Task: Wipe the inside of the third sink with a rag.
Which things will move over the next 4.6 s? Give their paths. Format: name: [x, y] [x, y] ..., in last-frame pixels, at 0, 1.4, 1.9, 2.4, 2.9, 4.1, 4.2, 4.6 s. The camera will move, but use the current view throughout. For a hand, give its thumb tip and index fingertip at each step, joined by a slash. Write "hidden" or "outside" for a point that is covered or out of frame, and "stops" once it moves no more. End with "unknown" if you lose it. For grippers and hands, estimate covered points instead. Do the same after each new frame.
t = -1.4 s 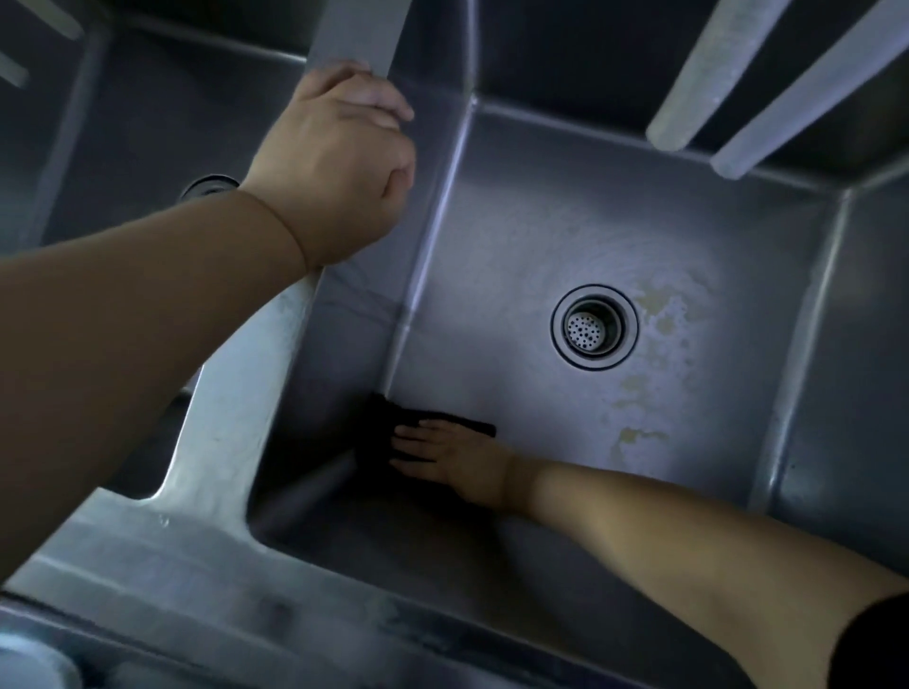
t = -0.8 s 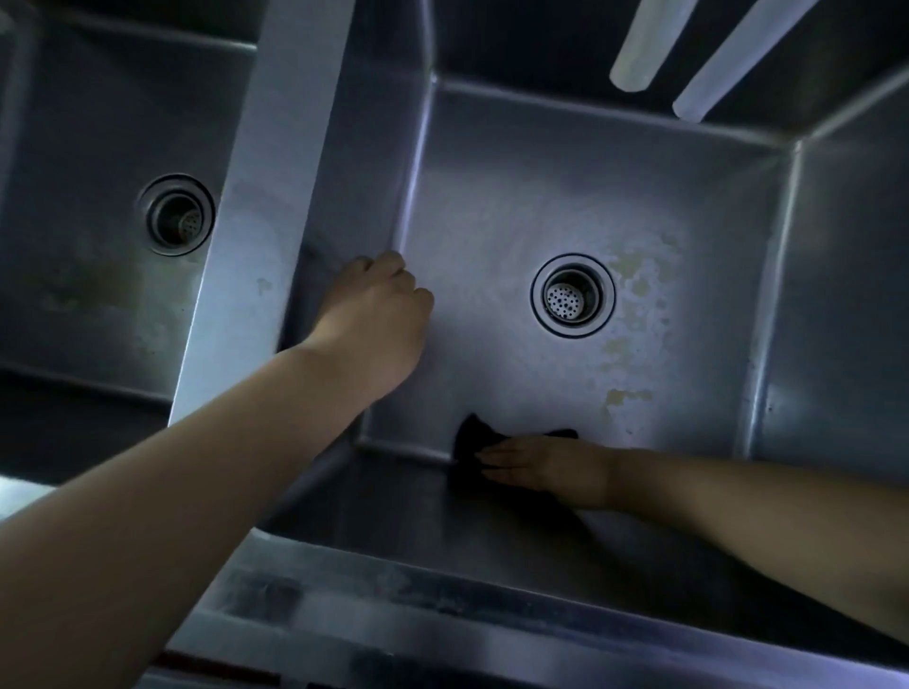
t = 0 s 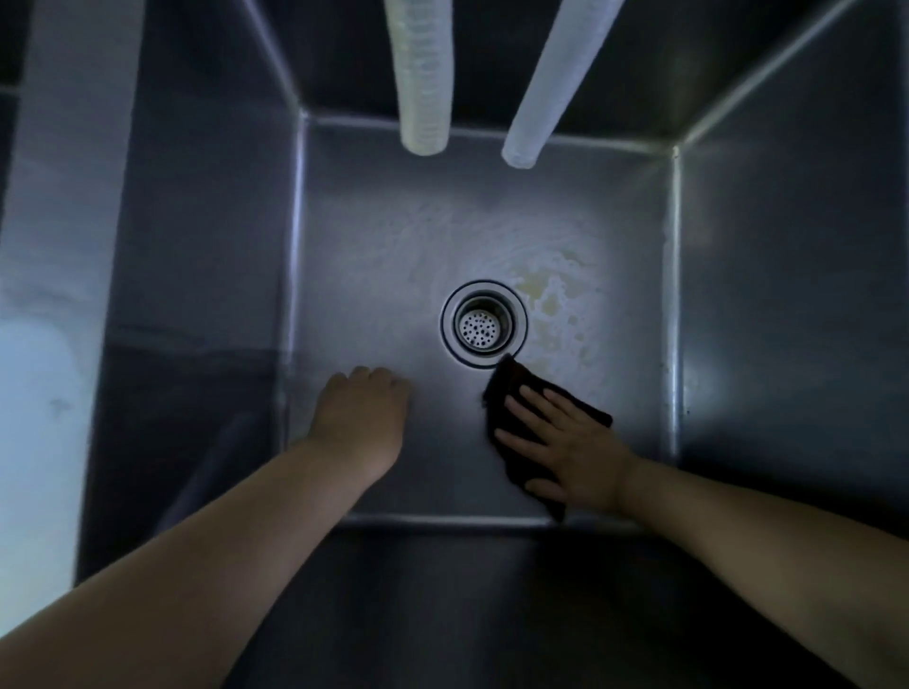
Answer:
dark brown rag: [537, 423] [447, 243] [608, 274] [438, 221] [418, 173] [626, 358] [625, 301] [628, 368]
left hand: [391, 412]/[398, 386] [399, 458]/[374, 354] [399, 461]/[373, 358] [392, 451]/[372, 354] [392, 452]/[371, 355] [390, 450]/[372, 356] [395, 456]/[373, 356] [403, 464]/[374, 357]
right hand: [524, 479]/[493, 426] [421, 292]/[407, 247] [565, 297]/[587, 250] [400, 255]/[406, 200] [396, 212]/[392, 159] [574, 366]/[608, 324] [578, 316]/[607, 271] [566, 391]/[602, 349]

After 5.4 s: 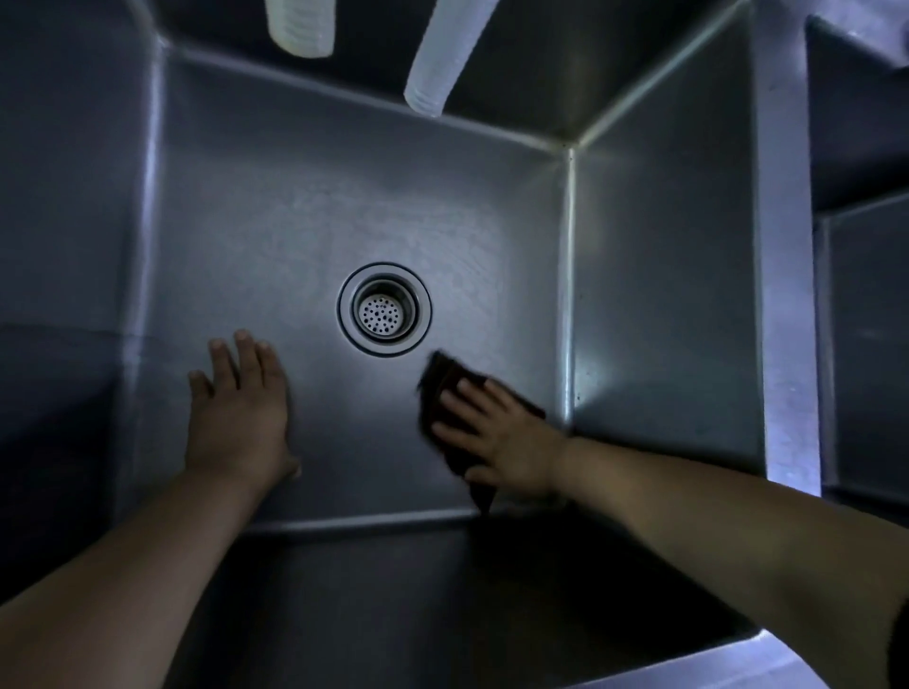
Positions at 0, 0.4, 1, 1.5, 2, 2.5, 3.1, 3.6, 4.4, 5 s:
dark brown rag: [469, 419] [536, 294] [587, 431] [614, 479] [572, 393] [429, 512] [452, 467] [382, 299] stops
left hand: [301, 466]/[258, 340] [300, 469]/[257, 343] [294, 473]/[254, 348] [295, 474]/[254, 348] [293, 471]/[253, 346] [293, 467]/[251, 345] [285, 458]/[253, 346] [325, 375]/[352, 297] [325, 371]/[360, 307] [331, 366]/[361, 303]
right hand: [472, 473]/[442, 423] [542, 336]/[516, 280] [642, 490]/[631, 468] [581, 511]/[581, 489] [555, 409]/[545, 398] [404, 518]/[404, 515] [458, 464]/[440, 467] [359, 320]/[372, 309] [398, 344]/[365, 309] [372, 334]/[378, 324]

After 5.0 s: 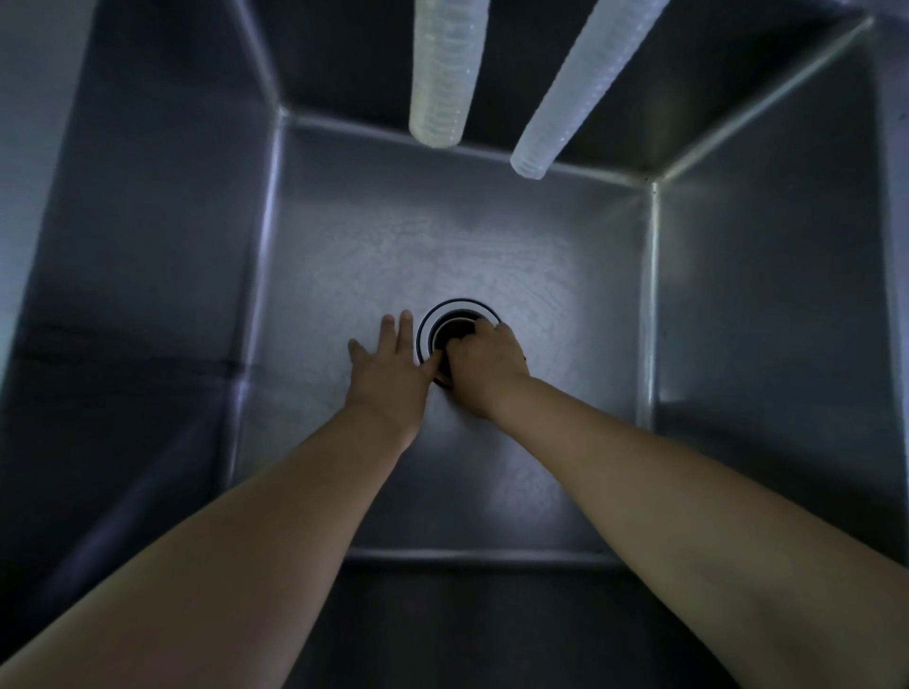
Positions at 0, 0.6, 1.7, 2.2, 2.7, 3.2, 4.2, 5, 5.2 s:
dark brown rag: [454, 337] [491, 345] [304, 246] [572, 216] [494, 161] [300, 207] [356, 472] [286, 475] [344, 515]
left hand: [409, 398]/[439, 338] [396, 413]/[427, 320] [364, 464]/[341, 341] [365, 464]/[340, 339] [349, 439]/[335, 331] [354, 456]/[339, 336] [100, 322]/[130, 343] [96, 330]/[129, 342] [105, 335]/[129, 348]
right hand: [450, 368]/[454, 359] [514, 371]/[501, 316] [297, 287]/[277, 233] [554, 232]/[579, 188] [425, 163]/[486, 150] [302, 261]/[276, 208] [386, 509]/[343, 482] [304, 520]/[272, 486] [375, 556]/[336, 534]

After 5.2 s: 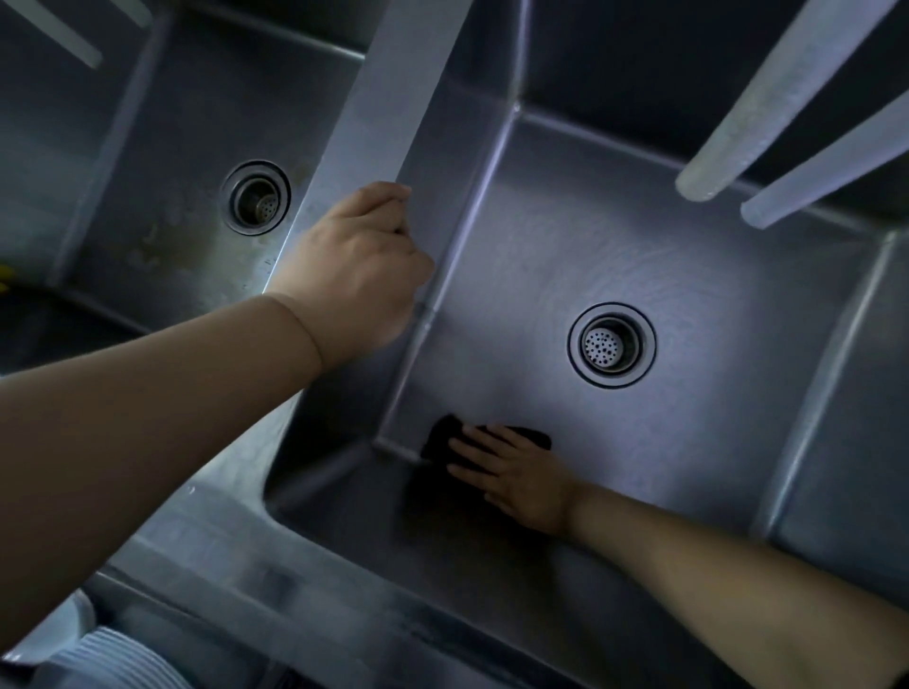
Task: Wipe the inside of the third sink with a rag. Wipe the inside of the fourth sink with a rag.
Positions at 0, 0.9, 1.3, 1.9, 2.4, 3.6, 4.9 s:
dark brown rag: [472, 452] [673, 278] [597, 410] [620, 466] [730, 256] [620, 466] [351, 589]
left hand: [399, 272]/[404, 284] [440, 303]/[403, 306] [441, 300]/[398, 304] [441, 302]/[400, 304] [441, 302]/[404, 301] [439, 327]/[395, 317] outside/[261, 511]
right hand: [488, 492]/[462, 464] [656, 318]/[674, 270] [558, 448]/[576, 394] [628, 496]/[608, 447] [693, 263]/[733, 218] [568, 449]/[631, 459] [328, 560]/[410, 514]

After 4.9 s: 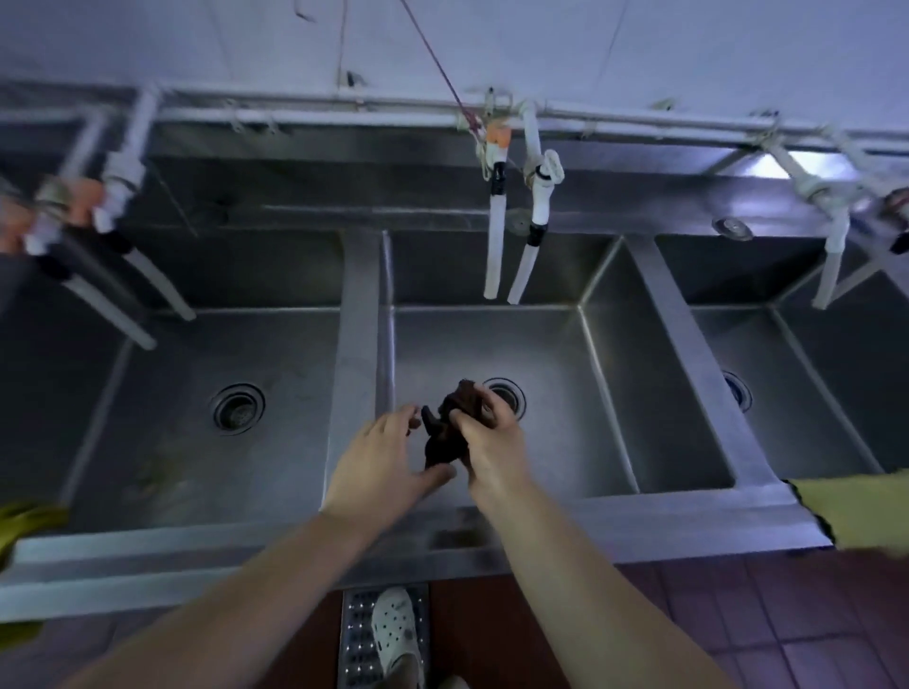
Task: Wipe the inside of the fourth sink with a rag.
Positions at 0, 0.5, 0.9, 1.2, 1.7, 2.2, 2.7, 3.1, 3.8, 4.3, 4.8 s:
dark brown rag: [453, 426] [199, 453] [10, 418] outside [112, 453] [195, 460] [210, 471] [161, 399] [105, 449] [120, 501] [109, 396]
left hand: [449, 458]/[417, 406] [151, 428]/[158, 421] outside outside [82, 435]/[105, 418] [84, 417]/[111, 415] outside outside outside outside outside
right hand: [442, 416]/[460, 386] [245, 447]/[264, 416] [64, 415]/[26, 365] [22, 409]/[31, 403] [155, 450]/[151, 437] [213, 471]/[207, 465] [214, 518]/[195, 481] [144, 426]/[149, 412] [88, 486]/[90, 469] [113, 537]/[86, 530] [104, 386]/[101, 377]

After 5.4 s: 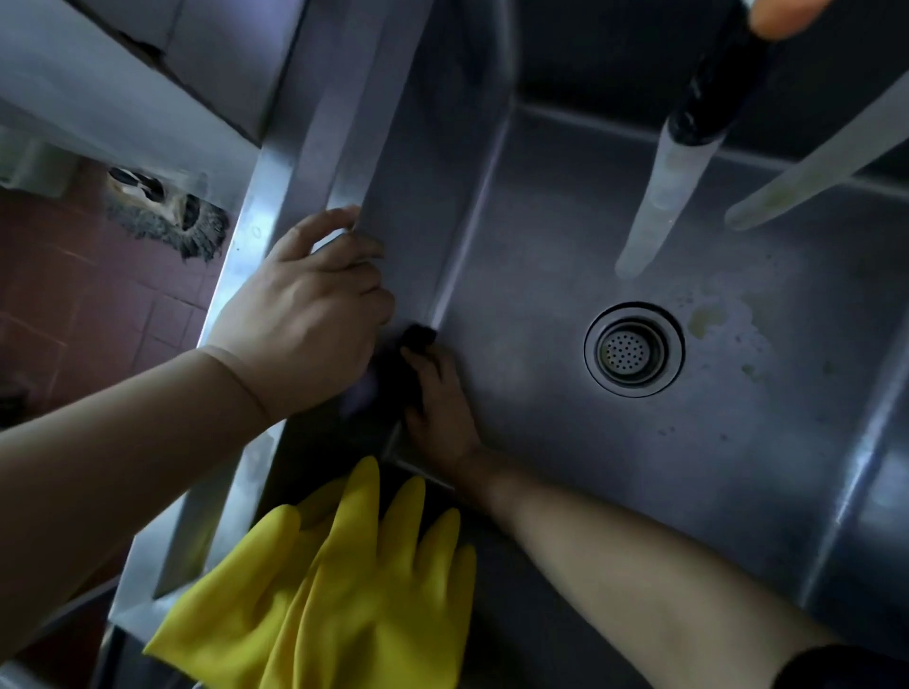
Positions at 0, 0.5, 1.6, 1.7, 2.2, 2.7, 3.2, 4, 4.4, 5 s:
dark brown rag: [402, 376] [525, 464] [564, 152] [558, 161] [718, 203] [618, 256] [619, 453] [642, 334] [664, 364] [671, 350]
left hand: [367, 303]/[375, 316] [361, 293]/[374, 311] [362, 283]/[371, 308] [363, 285]/[372, 309] [365, 294]/[373, 309] [358, 300]/[368, 317] [432, 380]/[433, 366] [550, 442]/[560, 352] [567, 407]/[598, 344] [566, 416]/[604, 346]
right hand: [407, 415]/[400, 367] [510, 503]/[487, 481] [531, 182]/[545, 127] [520, 188]/[534, 130] [694, 231]/[708, 186] [570, 277]/[587, 227] [604, 492]/[580, 446] [623, 371]/[617, 328] [610, 367]/[608, 360] [628, 360]/[617, 376]

